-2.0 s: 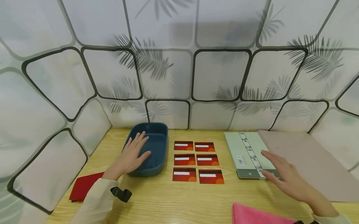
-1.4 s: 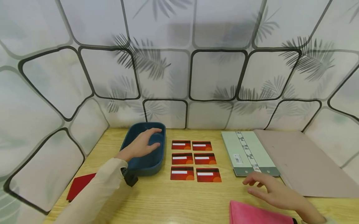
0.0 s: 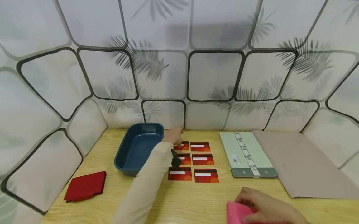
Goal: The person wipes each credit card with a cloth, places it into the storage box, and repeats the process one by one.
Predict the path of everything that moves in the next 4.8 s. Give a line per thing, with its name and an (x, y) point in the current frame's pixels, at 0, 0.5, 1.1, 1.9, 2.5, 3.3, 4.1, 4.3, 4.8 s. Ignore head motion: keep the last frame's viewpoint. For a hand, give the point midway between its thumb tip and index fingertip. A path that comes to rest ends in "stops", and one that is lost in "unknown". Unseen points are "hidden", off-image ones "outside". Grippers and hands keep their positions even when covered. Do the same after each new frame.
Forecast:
red credit card: (182, 146) (182, 146) (182, 146) (182, 146) (192, 132) (202, 141) (205, 148) (205, 149) (204, 152)
pink cloth with black trim: (248, 216) (246, 211) (245, 211) (245, 215) (247, 214) (251, 206) (223, 188) (219, 181) (218, 182)
left hand: (182, 139) (179, 143) (178, 146) (179, 143) (188, 130) (198, 136) (203, 143) (204, 147) (202, 150)
right hand: (237, 211) (238, 209) (237, 208) (241, 214) (244, 213) (236, 191) (208, 163) (208, 159) (210, 160)

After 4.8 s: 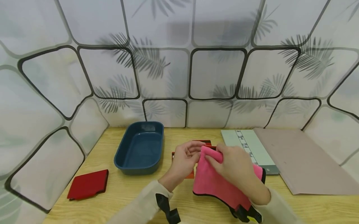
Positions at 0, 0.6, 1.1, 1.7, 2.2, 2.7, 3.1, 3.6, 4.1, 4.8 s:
red credit card: (206, 151) (205, 155) (208, 158) (205, 155) (204, 157) (203, 159) (203, 160) (207, 155) (212, 153) (207, 155)
pink cloth with black trim: (222, 180) (226, 186) (242, 187) (237, 194) (221, 183) (223, 186) (227, 187) (244, 187) (239, 199) (222, 182)
left hand: (204, 148) (205, 153) (196, 152) (194, 149) (203, 151) (203, 155) (198, 155) (193, 152) (196, 150) (200, 153)
right hand: (213, 159) (218, 163) (234, 159) (224, 167) (210, 162) (214, 163) (219, 164) (236, 162) (222, 173) (211, 159)

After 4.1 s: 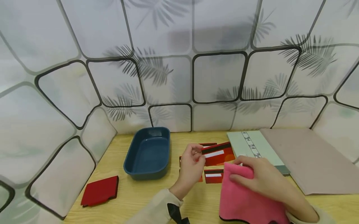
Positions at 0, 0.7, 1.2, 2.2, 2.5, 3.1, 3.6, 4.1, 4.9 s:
red credit card: (218, 154) (213, 157) (209, 159) (213, 156) (214, 155) (213, 149) (207, 148) (213, 148) (210, 149)
pink cloth with black trim: (247, 199) (229, 183) (234, 183) (248, 177) (254, 173) (252, 174) (247, 176) (238, 180) (232, 178)
left hand: (202, 152) (206, 155) (204, 156) (201, 154) (203, 154) (202, 148) (200, 149) (206, 145) (216, 150)
right hand: (229, 174) (217, 161) (224, 160) (239, 151) (245, 147) (244, 145) (238, 149) (225, 156) (223, 157)

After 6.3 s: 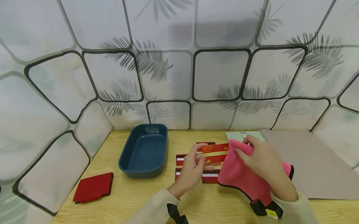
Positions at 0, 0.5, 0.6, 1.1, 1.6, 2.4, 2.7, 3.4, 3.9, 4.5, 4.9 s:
red credit card: (214, 154) (212, 151) (213, 151) (216, 150) (211, 155) (217, 153) (214, 153) (213, 150) (214, 156) (217, 153) (208, 148)
pink cloth with black trim: (246, 177) (246, 181) (240, 185) (232, 185) (234, 184) (253, 177) (251, 180) (233, 184) (235, 183) (251, 179) (253, 177)
left hand: (208, 150) (204, 147) (206, 147) (216, 153) (214, 152) (206, 147) (205, 147) (218, 151) (214, 151) (205, 147) (198, 140)
right hand: (239, 149) (235, 155) (229, 158) (220, 161) (225, 159) (246, 149) (244, 152) (224, 159) (230, 159) (242, 152) (247, 151)

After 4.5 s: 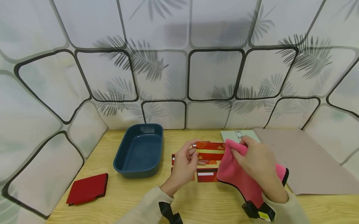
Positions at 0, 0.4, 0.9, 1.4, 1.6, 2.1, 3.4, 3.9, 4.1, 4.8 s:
red credit card: (211, 151) (203, 146) (183, 140) (181, 142) (179, 140) (151, 126) (150, 145) stops
left hand: (200, 146) (193, 139) (177, 135) (177, 137) (172, 135) (144, 124) (154, 127) (180, 128) (186, 130) (191, 143)

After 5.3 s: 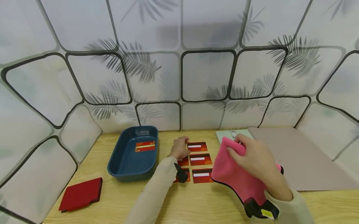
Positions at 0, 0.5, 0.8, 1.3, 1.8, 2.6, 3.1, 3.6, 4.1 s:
red credit card: (197, 147) (197, 147) (195, 145) (192, 136) (208, 135) (210, 142) (207, 149) (206, 154) (206, 156)
pink cloth with black trim: (238, 175) (235, 176) (234, 175) (235, 173) (231, 176) (225, 175) (224, 179) (228, 179) (231, 180)
left hand: (190, 145) (190, 147) (189, 147) (187, 135) (199, 132) (208, 143) (208, 148) (204, 153) (197, 155)
right hand: (232, 148) (231, 149) (230, 150) (231, 149) (222, 148) (219, 150) (218, 155) (220, 156) (225, 155)

